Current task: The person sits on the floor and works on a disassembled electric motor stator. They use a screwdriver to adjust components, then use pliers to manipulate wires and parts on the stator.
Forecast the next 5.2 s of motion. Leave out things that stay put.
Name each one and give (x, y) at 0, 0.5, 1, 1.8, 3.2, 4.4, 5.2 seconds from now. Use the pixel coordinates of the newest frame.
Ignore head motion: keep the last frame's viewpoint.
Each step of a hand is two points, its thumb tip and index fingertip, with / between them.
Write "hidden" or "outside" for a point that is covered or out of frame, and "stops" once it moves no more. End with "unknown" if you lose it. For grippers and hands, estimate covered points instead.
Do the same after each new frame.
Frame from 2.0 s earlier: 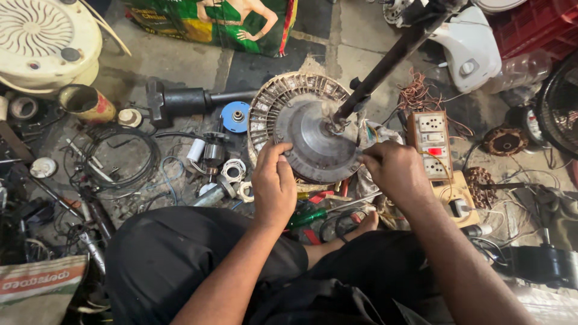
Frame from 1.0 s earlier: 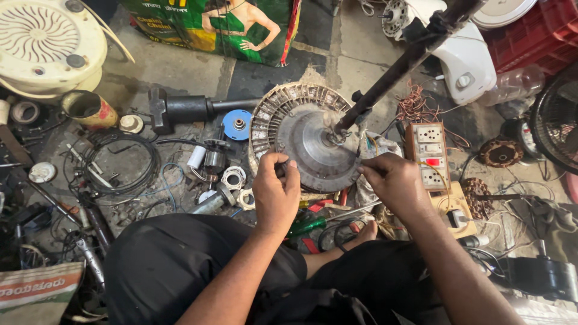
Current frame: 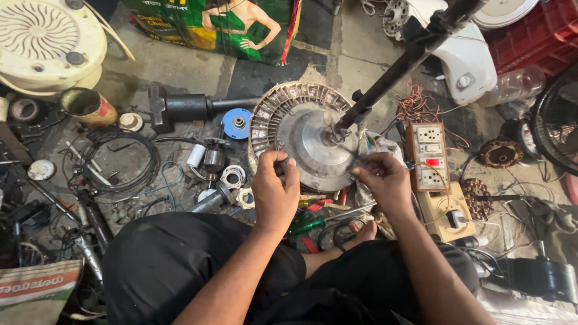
left hand: (294, 161)/(285, 157) (293, 162)/(284, 159) (302, 155)/(282, 142) (354, 187)/(347, 180) (334, 196)/(294, 128) stops

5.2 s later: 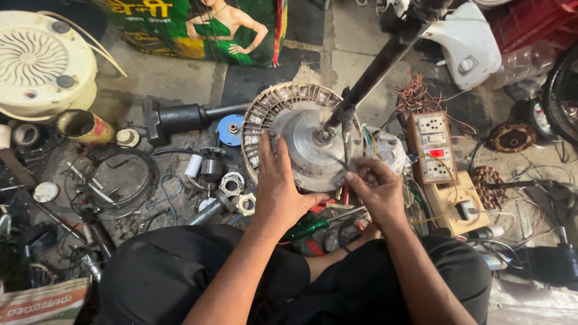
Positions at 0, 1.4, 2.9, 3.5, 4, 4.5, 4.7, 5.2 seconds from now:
round metal fan motor: (303, 143) (305, 143) (330, 152) (312, 151) stops
red-handled pliers: (331, 202) hidden hidden (351, 188) (401, 162) (452, 200) (463, 221) (465, 196)
white cloth rag: (387, 152) (387, 152) (387, 152) (391, 170) (426, 170) (559, 260) (547, 251) (559, 277)
long yellow wire: (441, 212) (441, 212) (441, 212) (441, 212) (411, 190) outside (553, 249) (536, 238)
left hand: (327, 198)/(279, 136) (324, 198)/(278, 136) (380, 112)/(370, 95) (292, 212)/(288, 186) (351, 248)/(355, 224) (444, 205)/(435, 156) (435, 186)/(418, 182) (447, 205)/(428, 182)
right hand: (351, 178)/(356, 171) (347, 179)/(349, 171) (340, 209)/(349, 194) (344, 194)/(350, 196) (426, 176)/(402, 188) (499, 220)/(483, 251) (502, 242)/(496, 276) (485, 244)/(465, 268)

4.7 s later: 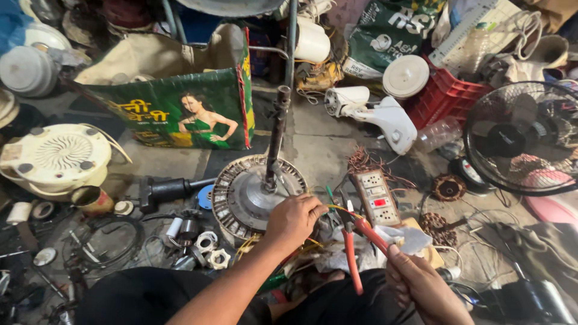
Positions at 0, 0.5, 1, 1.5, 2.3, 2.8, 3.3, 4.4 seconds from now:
red-handled pliers: (357, 233) (353, 213) (341, 250) (303, 273) (280, 239) (277, 232) (274, 233) (279, 233)
white cloth rag: (402, 240) (399, 251) (391, 254) (383, 256) stops
long yellow wire: (339, 209) (335, 207) (335, 213) (357, 290) stops
left hand: (329, 208)/(322, 208) (334, 217)/(324, 206) (317, 218)/(313, 210) (267, 187)/(260, 158) (292, 163)/(282, 163) (289, 163)/(278, 165) (289, 160)/(278, 165) (290, 159)/(275, 166)
right hand: (394, 249)/(398, 279) (382, 252)/(374, 276) (342, 299)/(338, 268) (301, 300)/(303, 275) (303, 271)/(272, 242) (298, 263)/(264, 227) (292, 274)/(261, 246) (302, 266)/(272, 226)

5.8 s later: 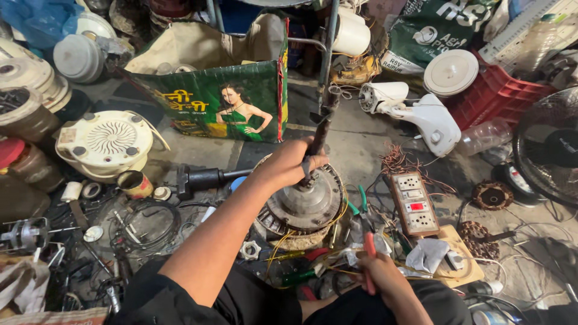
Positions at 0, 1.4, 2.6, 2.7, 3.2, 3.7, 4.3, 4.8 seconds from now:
dark metal fan downrod: (321, 135) (317, 133) (316, 132) (316, 131) (318, 132) (329, 134) (331, 128) (322, 133)
red-handled pliers: (368, 244) (326, 259) stops
left hand: (325, 161)/(319, 156) (325, 165)/(313, 151) (326, 165)/(316, 157) (327, 165)/(316, 157) (327, 167)/(315, 160) (302, 178)/(306, 172) (302, 175)/(302, 170) (292, 167)/(296, 169)
right hand: (358, 258)/(358, 257) (317, 181)/(323, 171) (315, 181)/(322, 178) (316, 182)/(321, 179) (334, 181)/(338, 180) (389, 218)/(390, 215) (342, 217)/(345, 209) (376, 196)/(369, 198)

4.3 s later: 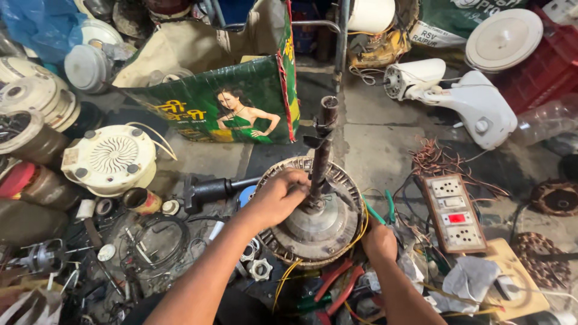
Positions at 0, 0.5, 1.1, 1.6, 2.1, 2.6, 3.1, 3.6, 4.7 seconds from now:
dark metal fan downrod: (322, 151) (310, 158) stops
small metal bolt: hidden (289, 179) (275, 178) (314, 233) (312, 256) (316, 261) (310, 271) (320, 269) (312, 272)
left hand: (305, 191)/(305, 185) (294, 181)/(301, 181) (268, 170)/(277, 175) (305, 244)/(310, 236) (300, 272)/(298, 262) (299, 271)/(305, 264) (291, 285)/(292, 274) (300, 287)/(300, 280) (295, 283)/(298, 274)
right hand: (362, 226)/(367, 217) (403, 203)/(394, 206) (413, 231)/(412, 216) (354, 241)/(348, 230) (344, 254)/(334, 238) (338, 266)/(338, 247) (332, 270)/(333, 254) (335, 255)/(337, 265) (323, 270)/(321, 244)

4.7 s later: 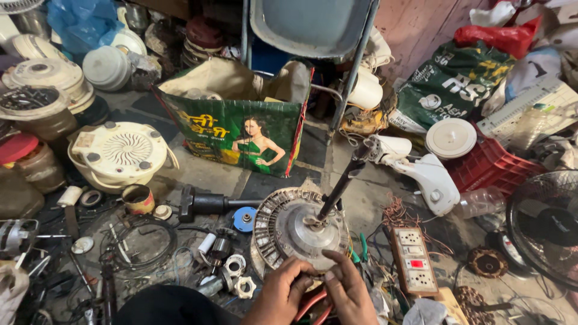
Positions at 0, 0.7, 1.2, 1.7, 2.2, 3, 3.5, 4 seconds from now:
round metal fan motor: (301, 231) (302, 230) (307, 232) (307, 232) (307, 232) (307, 232) (316, 236) (311, 233)
dark metal fan downrod: (345, 181) (361, 174) (354, 176) (157, 235) (181, 265) stops
thin yellow screwdriver: (294, 300) (294, 300) (294, 300) (294, 300) (294, 300) hidden hidden (377, 279)
left hand: (307, 281)/(311, 274) (300, 240)/(291, 227) (312, 227)/(294, 215) (134, 263)/(120, 268) (134, 301)/(128, 298) (236, 238)/(237, 224) (334, 234)/(331, 222) (334, 231)/(327, 221)
right hand: (329, 275)/(325, 256) (350, 182)/(352, 173) (344, 182)/(341, 178) (336, 273)/(336, 260) (358, 298)/(360, 292) (300, 315)/(291, 299) (288, 310)/(286, 303) (362, 280)/(358, 270)

